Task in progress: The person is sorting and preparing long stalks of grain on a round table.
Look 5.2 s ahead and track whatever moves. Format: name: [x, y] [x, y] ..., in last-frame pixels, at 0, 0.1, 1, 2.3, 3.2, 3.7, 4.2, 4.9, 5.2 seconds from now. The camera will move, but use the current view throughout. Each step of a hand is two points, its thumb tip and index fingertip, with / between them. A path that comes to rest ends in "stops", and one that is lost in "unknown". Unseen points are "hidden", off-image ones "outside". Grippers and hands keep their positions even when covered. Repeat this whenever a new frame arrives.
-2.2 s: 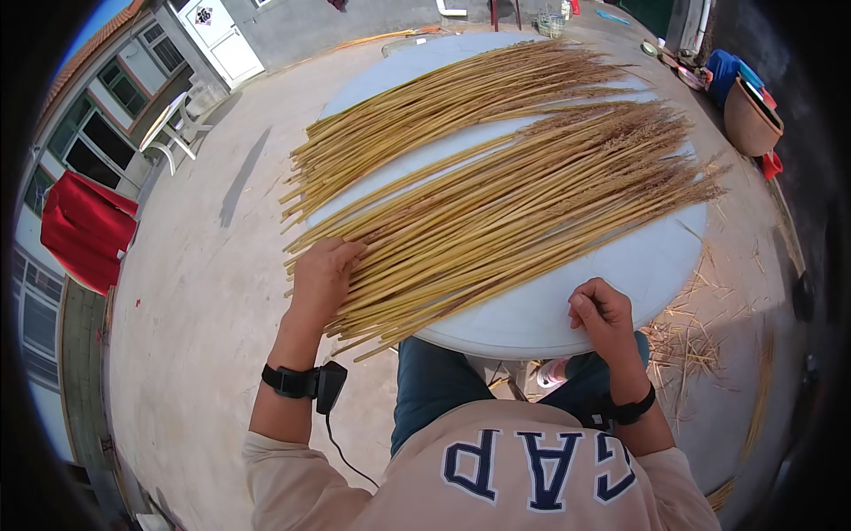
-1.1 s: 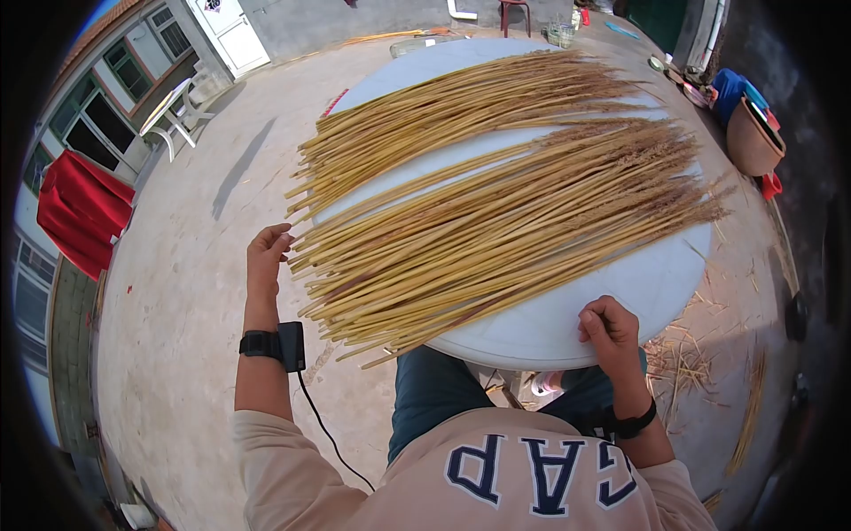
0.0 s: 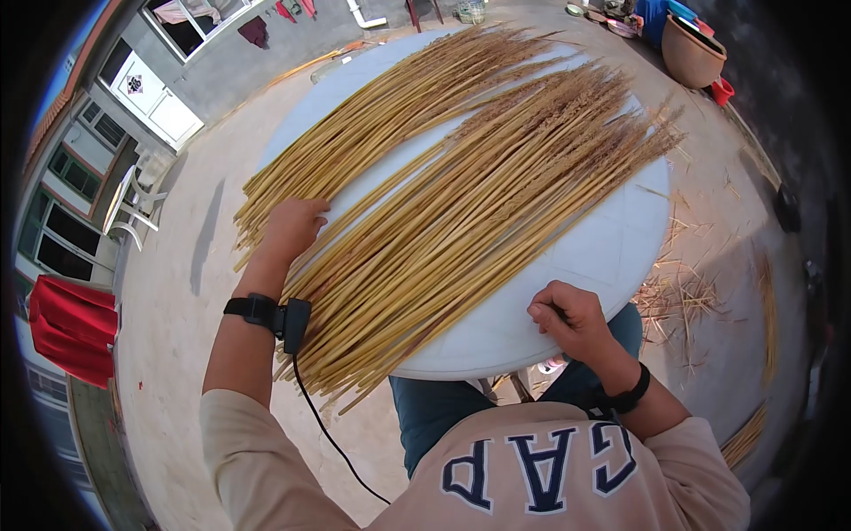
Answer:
small bunch of grain stalks: hidden hidden hidden hidden [357, 88] [574, 252] [556, 285] [566, 289] [538, 307]
left hand: [322, 218]/[322, 209] [328, 213]/[329, 203] [337, 205]/[330, 200] [316, 199]/[307, 200] [276, 202]/[268, 204] [421, 308]/[416, 312] [463, 328]/[469, 322] [423, 316]/[427, 305] [362, 355]/[360, 340]

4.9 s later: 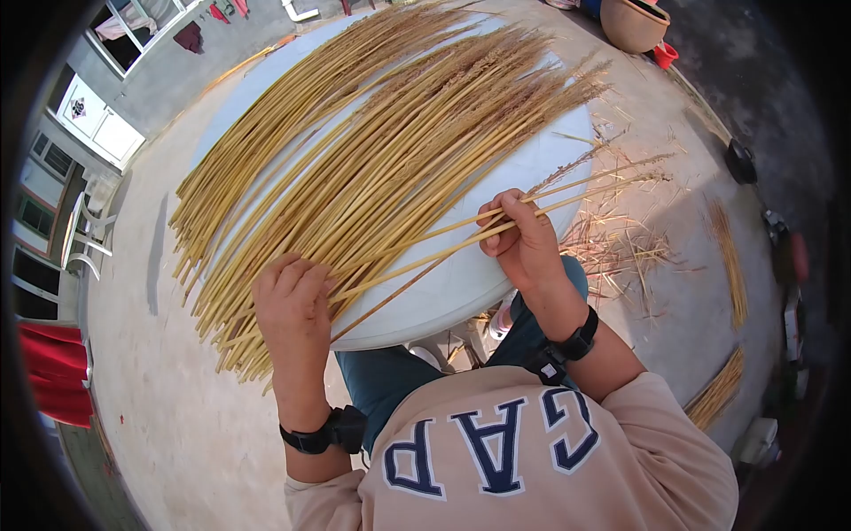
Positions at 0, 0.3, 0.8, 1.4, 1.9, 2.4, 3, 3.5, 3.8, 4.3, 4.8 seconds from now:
small bunch of grain stalks: [465, 239] [435, 260] [398, 278] [338, 314] [440, 260] [369, 201] hidden hidden hidden hidden hidden
left hand: [325, 284]/[325, 272] [276, 331]/[271, 316] [207, 380]/[219, 359] [195, 404]/[204, 363] [317, 373]/[270, 339] [280, 372]/[266, 366] [254, 341]/[240, 325] [209, 320]/[203, 308] [210, 244]/[209, 237] [227, 231]/[222, 229] [181, 231]/[185, 233]
right hand: [505, 199]/[498, 208] [506, 197]/[497, 207] [503, 190]/[491, 205] [503, 189]/[494, 204] [531, 164]/[517, 188] [477, 172]/[444, 188] [448, 232]/[439, 232] stops

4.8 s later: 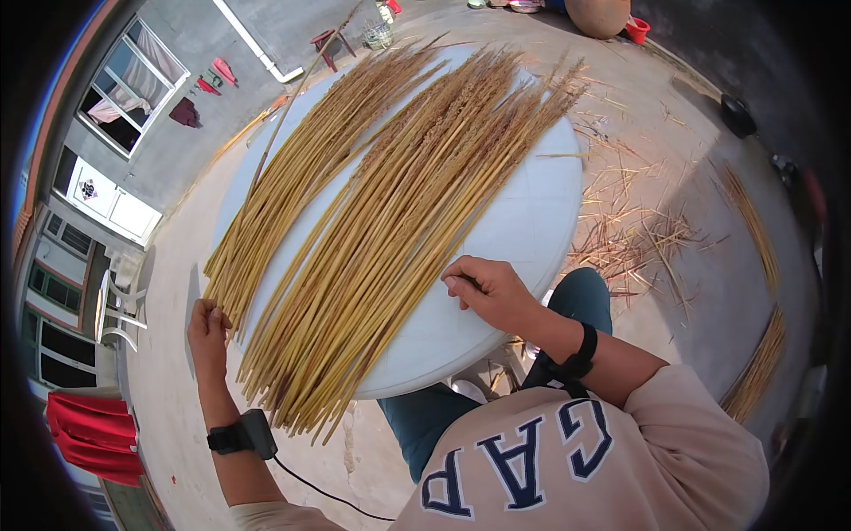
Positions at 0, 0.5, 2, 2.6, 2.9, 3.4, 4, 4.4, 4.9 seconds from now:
single long grain stalk: [273, 141] [416, 178] [508, 194] [518, 161] [495, 155] [360, 180] [358, 196] [417, 177] [477, 178]
dry husk strip: hidden hidden hidden hidden [507, 197] [521, 192] [653, 171] hidden hidden
dry husk strip: hidden hidden hidden hidden hidden hidden hidden [498, 226] [523, 202]
left hand: [216, 309]/[220, 309] [403, 311]/[409, 309] [497, 297]/[478, 304] [490, 297]/[485, 308] [475, 284]/[474, 303] [433, 273]/[445, 289] [402, 267]/[422, 271] [438, 269]/[458, 274] [478, 288]/[478, 291]
right hand: [452, 283]/[447, 283] [470, 266]/[460, 266] [503, 253]/[494, 259] [500, 255]/[490, 258] [509, 261]/[506, 263] [550, 251]/[549, 257] [656, 199]/[650, 199] [510, 251]/[499, 249] [479, 239]/[478, 245]

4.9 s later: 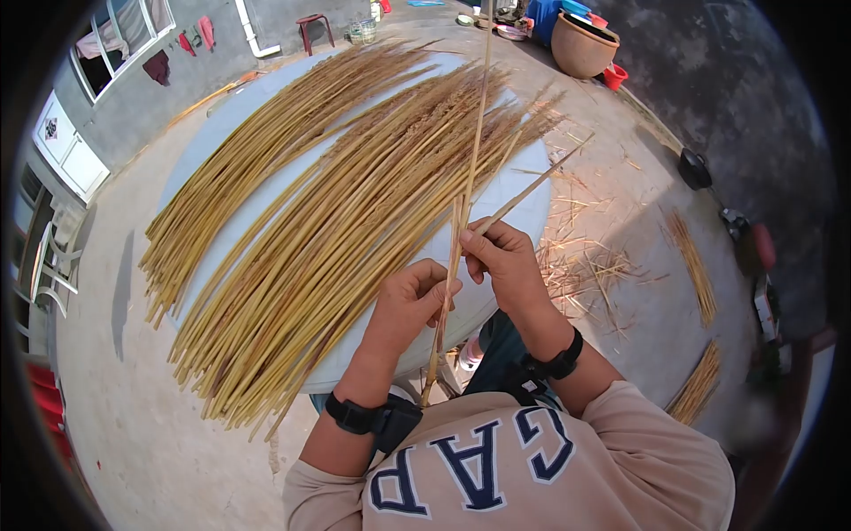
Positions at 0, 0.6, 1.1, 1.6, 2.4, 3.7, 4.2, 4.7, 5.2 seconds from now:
single long grain stalk: [472, 173] [470, 173] [456, 174] [395, 166] [454, 153] [443, 153] [405, 105] [423, 138] [491, 191]
dry husk strip: [512, 203] [502, 206] [485, 198] [539, 229] [498, 238] [544, 274] [549, 205] [584, 158] hidden
left hand: [457, 281]/[453, 285] [455, 281]/[449, 289] [449, 275]/[453, 286] [406, 250]/[419, 258] [440, 267]/[442, 271] [442, 272]/[449, 267] [425, 256]/[437, 252] [423, 262]/[440, 261] [455, 283]/[463, 287]
right hand: [464, 232]/[460, 239] [454, 249]/[455, 260] [461, 247]/[463, 261] [510, 268]/[505, 279] [497, 245]/[485, 251] [571, 238]/[545, 203] [536, 228]/[525, 255] [579, 188]/[577, 183] [469, 236]/[466, 248]

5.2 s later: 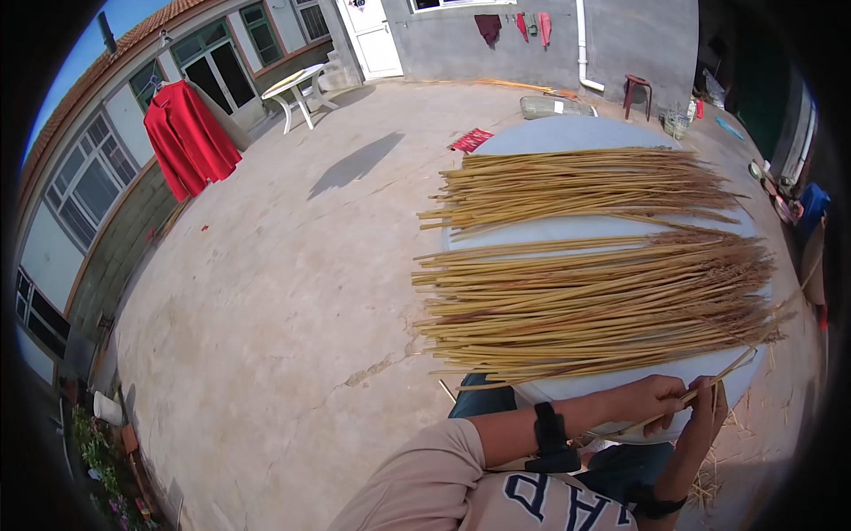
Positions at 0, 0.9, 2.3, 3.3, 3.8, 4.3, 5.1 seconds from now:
single long grain stalk: [738, 362] [745, 355] [723, 336] [733, 327] [731, 327] [696, 292] [675, 274]
dry husk strip: hidden [761, 371] [744, 400] hidden hidden hidden hidden
short dry husk strip: hidden hidden hidden [707, 364] [714, 390] [708, 435] hidden
left hand: [679, 403]/[678, 409] [681, 395]/[676, 401] [677, 390]/[666, 391] [682, 398]/[682, 400] [680, 394]/[678, 400] [677, 365]/[679, 373] [680, 361]/[677, 366]
right hand: [707, 380]/[698, 386] [716, 382]/[706, 382] [700, 404]/[683, 411] [737, 398]/[728, 390] [705, 387]/[696, 392] [723, 420]/[709, 422] [658, 413]/[648, 413]

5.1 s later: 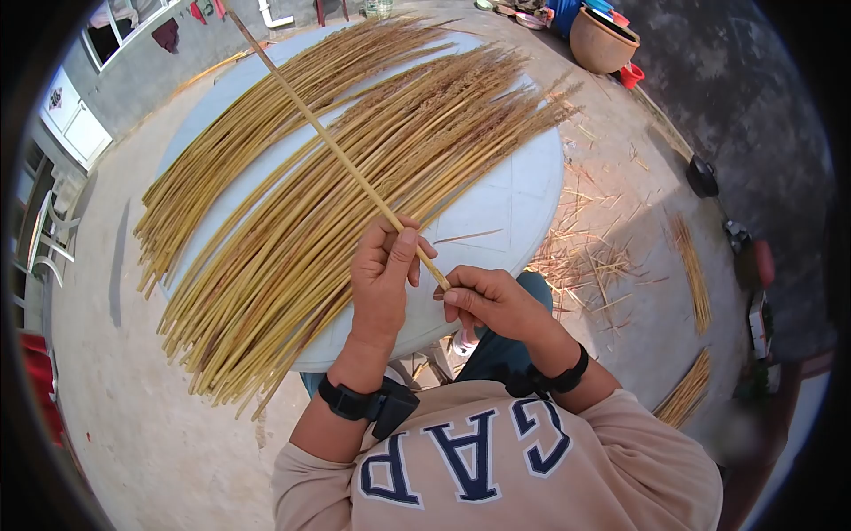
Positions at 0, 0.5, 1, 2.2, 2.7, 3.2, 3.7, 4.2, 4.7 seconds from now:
single long grain stalk: [335, 149] [270, 187] [263, 189] [395, 146] [435, 117] [375, 121] [437, 102] [270, 156] hidden
left hand: [412, 232]/[419, 236] [373, 230]/[389, 233] [370, 230]/[386, 232] [410, 231]/[427, 247] [432, 242]/[436, 246] [397, 227]/[400, 231] [426, 241]/[422, 241] [224, 303]/[216, 302] [204, 318]/[197, 313]
right hand: [447, 294]/[440, 299] [452, 279]/[452, 277] [449, 271]/[450, 269] [422, 359]/[424, 346] [496, 216]/[476, 213] [458, 243]/[461, 232] [463, 236]/[458, 212] [448, 247]/[445, 235] [445, 249]/[441, 238]

